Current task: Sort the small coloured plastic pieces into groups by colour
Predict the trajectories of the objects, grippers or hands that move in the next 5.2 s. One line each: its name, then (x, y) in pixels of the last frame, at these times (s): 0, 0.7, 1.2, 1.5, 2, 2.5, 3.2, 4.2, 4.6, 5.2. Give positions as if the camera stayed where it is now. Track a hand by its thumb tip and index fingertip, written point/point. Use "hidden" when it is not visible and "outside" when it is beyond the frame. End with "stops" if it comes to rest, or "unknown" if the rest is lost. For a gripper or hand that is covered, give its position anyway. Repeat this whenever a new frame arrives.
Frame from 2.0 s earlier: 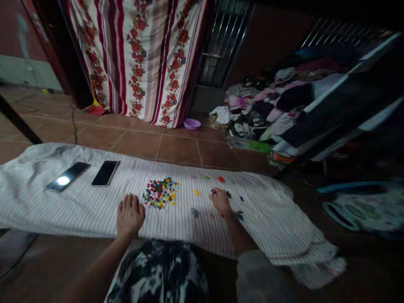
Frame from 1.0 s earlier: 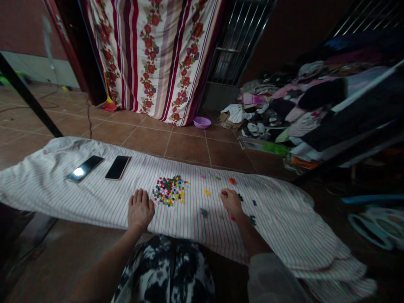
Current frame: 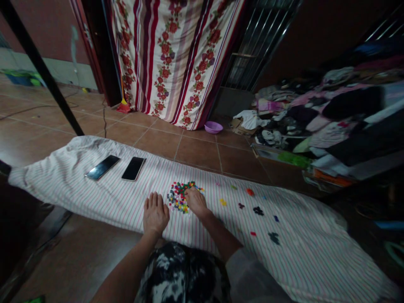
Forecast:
small brown plastic piece: hidden (185, 190) (186, 191) (191, 193) (203, 197) (236, 203) (241, 206) (238, 205) hidden hidden
right hand: (187, 195)/(184, 196) (188, 193)/(185, 194) (188, 192)/(188, 193) (193, 195)/(191, 195) (206, 201)/(202, 199) (238, 207)/(233, 204) (245, 213)/(240, 204) (239, 208)/(237, 204) (240, 203)/(238, 199) (185, 196)/(181, 196)

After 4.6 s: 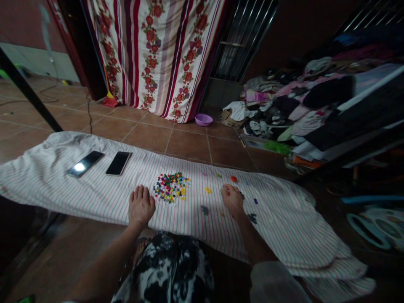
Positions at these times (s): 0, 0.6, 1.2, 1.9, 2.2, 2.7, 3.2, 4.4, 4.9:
small black plastic piece: hidden hidden hidden (165, 182) (166, 182) (170, 185) (191, 190) (241, 194) (242, 194)
right hand: (223, 189)/(222, 186) (172, 187)/(168, 187) (168, 184)/(164, 183) (167, 185)/(164, 184) (167, 185)/(166, 184) (174, 190)/(170, 189) (193, 195)/(190, 191) (245, 198)/(237, 194) (248, 198)/(241, 193)

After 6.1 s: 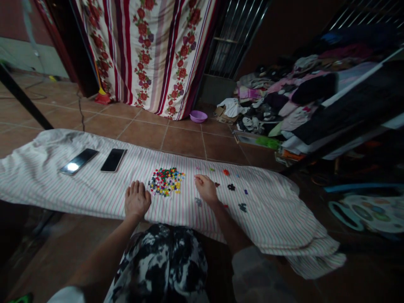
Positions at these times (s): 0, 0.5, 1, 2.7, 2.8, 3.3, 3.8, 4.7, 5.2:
small black plastic piece: hidden hidden (156, 178) (181, 181) (185, 180) (222, 184) (233, 186) (233, 186) hidden
right hand: (197, 180)/(193, 178) (158, 181)/(154, 179) (157, 182)/(153, 181) (181, 183)/(179, 182) (187, 183)/(184, 181) (223, 186)/(220, 184) (237, 188)/(232, 186) (237, 190)/(230, 186) (214, 183)/(208, 180)

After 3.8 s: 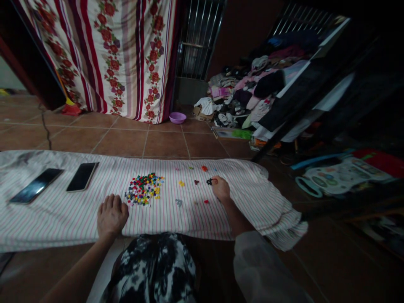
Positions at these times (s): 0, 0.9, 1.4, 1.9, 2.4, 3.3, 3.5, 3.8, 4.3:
small dark grey plastic piece: hidden hidden hidden hidden hidden hidden hidden (127, 192) (135, 195)
right hand: (215, 181)/(211, 180) (215, 183)/(209, 180) (191, 181)/(186, 178) (152, 191)/(146, 192) (131, 195)/(125, 196) (125, 193)/(126, 192) (123, 194)/(125, 193) (126, 194)/(125, 194) (137, 197)/(133, 197)

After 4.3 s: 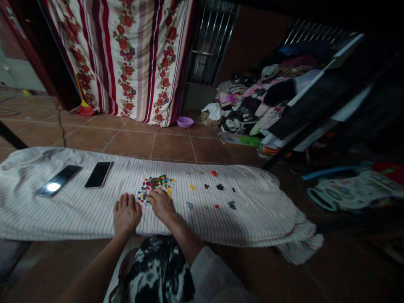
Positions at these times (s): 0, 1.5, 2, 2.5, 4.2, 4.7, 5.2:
small dark grey plastic piece: (148, 195) (195, 204) (212, 205) (239, 209) hidden hidden hidden
left hand: (136, 203)/(132, 195) (149, 230)/(138, 211) (149, 233)/(139, 219) (148, 227)/(138, 218) (146, 229)/(137, 210) (148, 228)/(135, 202) (151, 227)/(137, 201)
right hand: (151, 198)/(147, 197) (197, 208)/(194, 202) (212, 207)/(211, 202) (242, 211)/(239, 207) (230, 201)/(226, 196) (160, 204)/(155, 203) (141, 199)/(138, 200)

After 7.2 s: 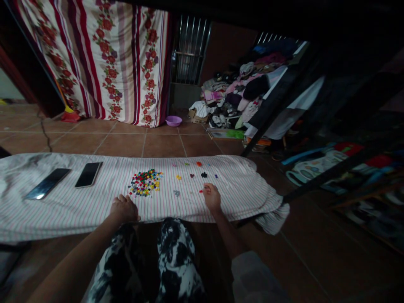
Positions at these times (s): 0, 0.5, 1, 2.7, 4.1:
small dark grey plastic piece: (205, 187) (218, 191) (217, 189) hidden hidden
left hand: (138, 218)/(130, 204) (137, 216)/(129, 206) (137, 216)/(129, 208) (141, 216)/(130, 196) (139, 213)/(132, 196)
right hand: (205, 189)/(202, 186) (219, 195)/(217, 191) (219, 193)/(215, 188) (145, 191)/(141, 191) (131, 192)/(131, 189)

